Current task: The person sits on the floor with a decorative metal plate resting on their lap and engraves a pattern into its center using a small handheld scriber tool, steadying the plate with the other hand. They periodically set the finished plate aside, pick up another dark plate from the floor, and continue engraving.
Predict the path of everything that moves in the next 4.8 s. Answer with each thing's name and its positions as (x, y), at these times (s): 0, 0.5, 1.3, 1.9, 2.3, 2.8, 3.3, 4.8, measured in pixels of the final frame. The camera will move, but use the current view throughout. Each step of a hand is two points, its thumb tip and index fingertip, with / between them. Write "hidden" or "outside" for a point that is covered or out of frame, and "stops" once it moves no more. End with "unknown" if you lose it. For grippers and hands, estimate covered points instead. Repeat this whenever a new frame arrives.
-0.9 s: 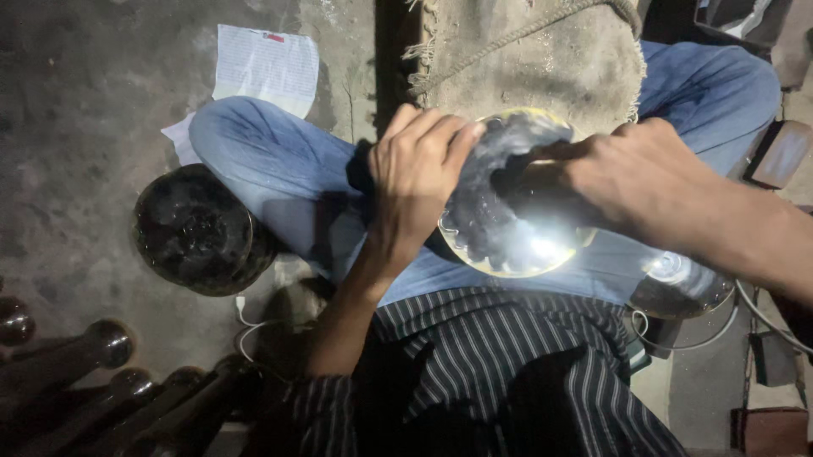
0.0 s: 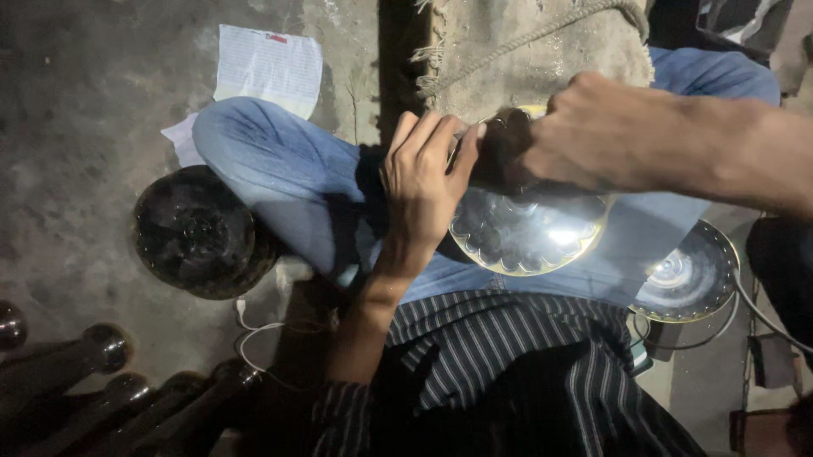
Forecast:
scalloped metal plate with gold rim: (528, 190) (516, 194) (519, 201) (508, 191) (510, 192) (515, 191) stops
dark wiping cloth: (506, 152) (524, 163) (491, 177) (438, 207) (481, 237) (491, 229) (519, 204) (487, 185)
left hand: (478, 131)/(460, 134) (471, 131)/(451, 140) (469, 134)/(447, 148) (460, 127)/(438, 144) (463, 125)/(442, 143) (465, 125)/(446, 145) (466, 126)/(446, 145) (473, 124)/(452, 141)
right hand: (551, 154)/(583, 147) (566, 164)/(583, 159) (527, 188)/(533, 168) (474, 229)/(488, 215) (560, 248)/(514, 237) (533, 219)/(537, 200) (582, 204)/(555, 198) (564, 186)/(553, 183)

